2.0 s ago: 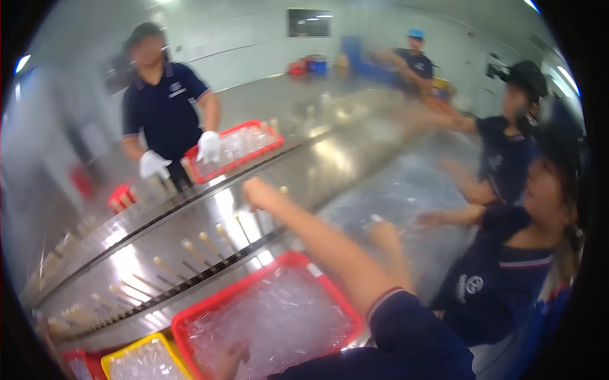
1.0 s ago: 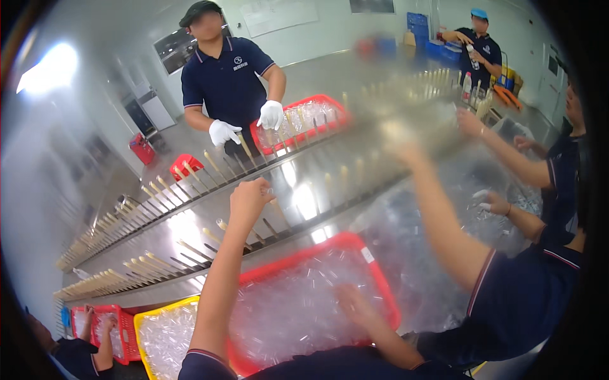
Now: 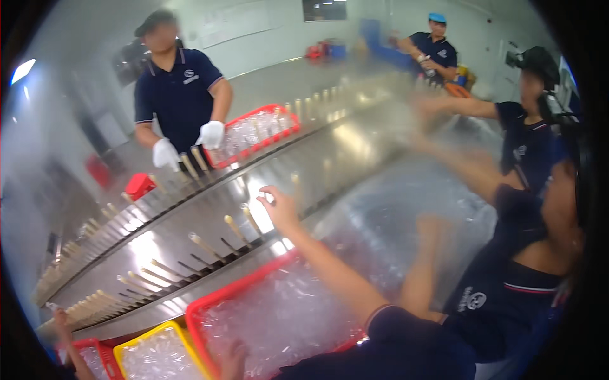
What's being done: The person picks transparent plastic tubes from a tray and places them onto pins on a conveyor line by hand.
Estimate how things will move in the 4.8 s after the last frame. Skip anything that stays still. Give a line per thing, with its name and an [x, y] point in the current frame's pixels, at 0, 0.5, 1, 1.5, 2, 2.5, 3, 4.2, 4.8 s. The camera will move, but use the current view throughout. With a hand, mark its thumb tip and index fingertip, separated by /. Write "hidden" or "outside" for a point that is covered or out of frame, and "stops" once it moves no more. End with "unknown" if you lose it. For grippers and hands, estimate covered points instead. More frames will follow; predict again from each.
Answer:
transparent plastic tube: hidden [184, 246] [238, 214] [238, 214] [238, 214] hidden hidden hidden hidden
transparent plastic tube: hidden hidden [225, 213] [285, 184] [317, 168] hidden hidden hidden hidden
transparent plastic tube: hidden hidden [354, 246] [356, 220] [346, 172] hidden hidden hidden hidden
transparent plastic tube: hidden hidden hidden hidden hidden hidden hidden [386, 192] [398, 121]
left hand: [245, 347]/[244, 339] [198, 266]/[192, 258] [225, 224]/[223, 214] [282, 195]/[280, 183] [344, 268]/[341, 263] [367, 245]/[359, 237] [357, 235]/[354, 234] [393, 190]/[385, 187] [401, 123]/[395, 118]
right hand: [261, 200]/[264, 192] [318, 239]/[315, 237] [344, 255]/[348, 248] [359, 226]/[354, 217] [348, 170]/[349, 164] [364, 146]/[360, 140] [393, 205]/[389, 198] [410, 121]/[407, 117] [436, 177]/[429, 172]

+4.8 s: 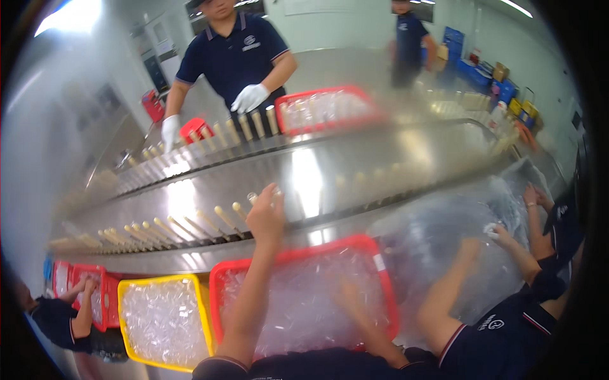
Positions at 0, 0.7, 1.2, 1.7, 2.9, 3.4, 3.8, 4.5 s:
transparent plastic tube: hidden hidden [330, 252] [321, 239] [415, 256] [431, 239] [407, 168] hidden
transparent plastic tube: hidden hidden hidden hidden hidden hidden [459, 213] [464, 201]
left hand: [280, 197]/[272, 186] [292, 295]/[290, 291] [318, 251]/[326, 249] [319, 235]/[318, 229] [421, 255]/[416, 255] [436, 237]/[431, 232] [416, 166]/[406, 165] [419, 137]/[411, 141]
right hand: [331, 285]/[330, 271] [310, 286]/[307, 280] [354, 296]/[350, 286] [339, 294]/[331, 288] [430, 259]/[420, 247] [443, 224]/[436, 222] [458, 203]/[453, 200] [464, 192]/[459, 192]

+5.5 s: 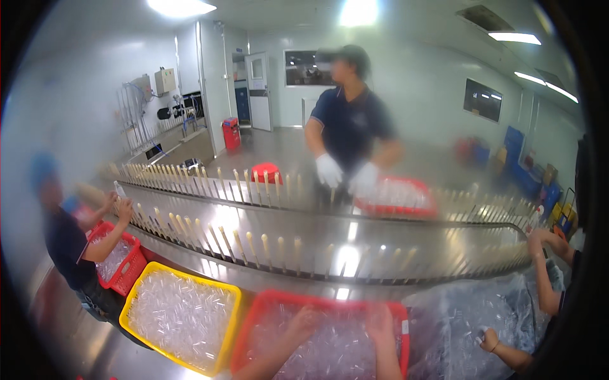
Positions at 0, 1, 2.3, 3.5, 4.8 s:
transparent plastic tube: [375, 313] [357, 235] hidden hidden hidden
transparent plastic tube: hidden hidden hidden [347, 349] [303, 238]
left hand: [312, 312]/[315, 303] [275, 319]/[283, 322] [290, 264]/[287, 258] [248, 294]/[250, 288] [220, 297]/[226, 294]
right hand: [378, 302]/[376, 299] [355, 244]/[356, 240] [344, 328]/[343, 324] [353, 342]/[348, 339] [295, 241]/[300, 235]

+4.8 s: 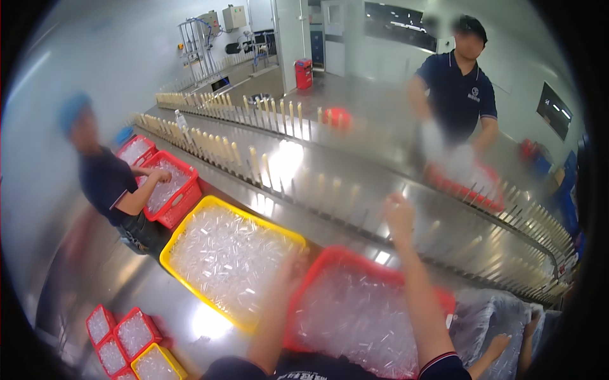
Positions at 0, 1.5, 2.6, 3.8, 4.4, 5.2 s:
transparent plastic tube: [301, 255] [404, 227] hidden hidden hidden hidden
transparent plastic tube: hidden [401, 297] [387, 190] hidden hidden hidden
transparent plastic tube: hidden hidden hidden [412, 243] [410, 196] hidden
left hand: [293, 249]/[299, 245] [402, 239]/[401, 232] [321, 248]/[315, 237] [372, 309]/[373, 303] [345, 294]/[350, 286] [330, 254]/[335, 251]
right hand: [388, 201]/[393, 196] [402, 289]/[400, 285] [385, 198]/[386, 191] [401, 245]/[409, 230] [409, 205]/[409, 195] [471, 245]/[469, 244]

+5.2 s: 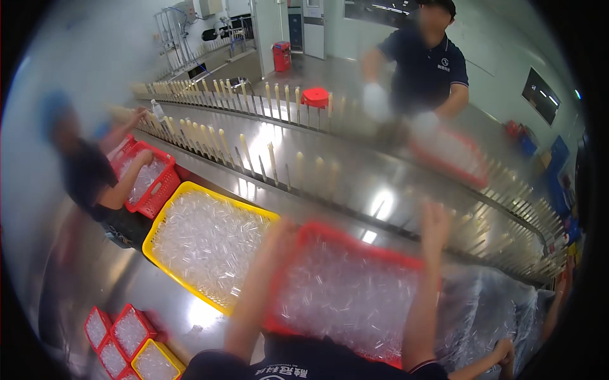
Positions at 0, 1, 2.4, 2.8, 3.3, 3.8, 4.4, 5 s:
transparent plastic tube: hidden [374, 286] [369, 161] hidden hidden hidden hidden hidden
transparent plastic tube: hidden hidden [282, 212] [328, 158] hidden hidden hidden hidden
left hand: [293, 218]/[298, 215] [340, 268]/[347, 266] [296, 212]/[296, 202] [336, 166]/[331, 162] [364, 174]/[363, 160] [317, 165]/[309, 156] [361, 189]/[354, 173] [349, 271]/[357, 265]
right hand: [425, 210]/[424, 210] [371, 288]/[371, 282] [371, 174]/[372, 169] [346, 278]/[352, 271] [310, 286]/[324, 262] [332, 283]/[329, 272] [356, 281]/[355, 271] [354, 268]/[356, 257]

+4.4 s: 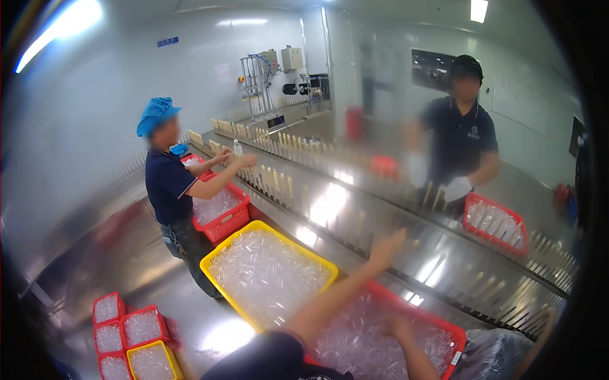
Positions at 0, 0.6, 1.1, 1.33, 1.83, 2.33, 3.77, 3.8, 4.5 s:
transparent plastic tube: hidden [376, 313] [381, 311] [385, 328] [378, 326] [362, 222] hidden hidden hidden
transparent plastic tube: hidden hidden hidden hidden hidden [395, 352] [428, 249] [430, 246] hidden
transparent plastic tube: hidden hidden hidden hidden hidden hidden [359, 287] [358, 281] [371, 220]
left hand: [399, 248]/[395, 235] [377, 317]/[384, 313] [381, 310]/[391, 306] [386, 322]/[392, 318] [375, 326]/[379, 323] [367, 222]/[368, 213] [364, 291]/[367, 283] [361, 282]/[363, 275] [375, 222]/[370, 214]
right hand: [381, 329]/[381, 320] [382, 309]/[386, 301] [418, 323]/[416, 320] [409, 322]/[406, 316] [386, 330]/[387, 322] [395, 346]/[398, 338] [426, 239]/[430, 235] [428, 240]/[432, 237] [421, 319]/[422, 318]

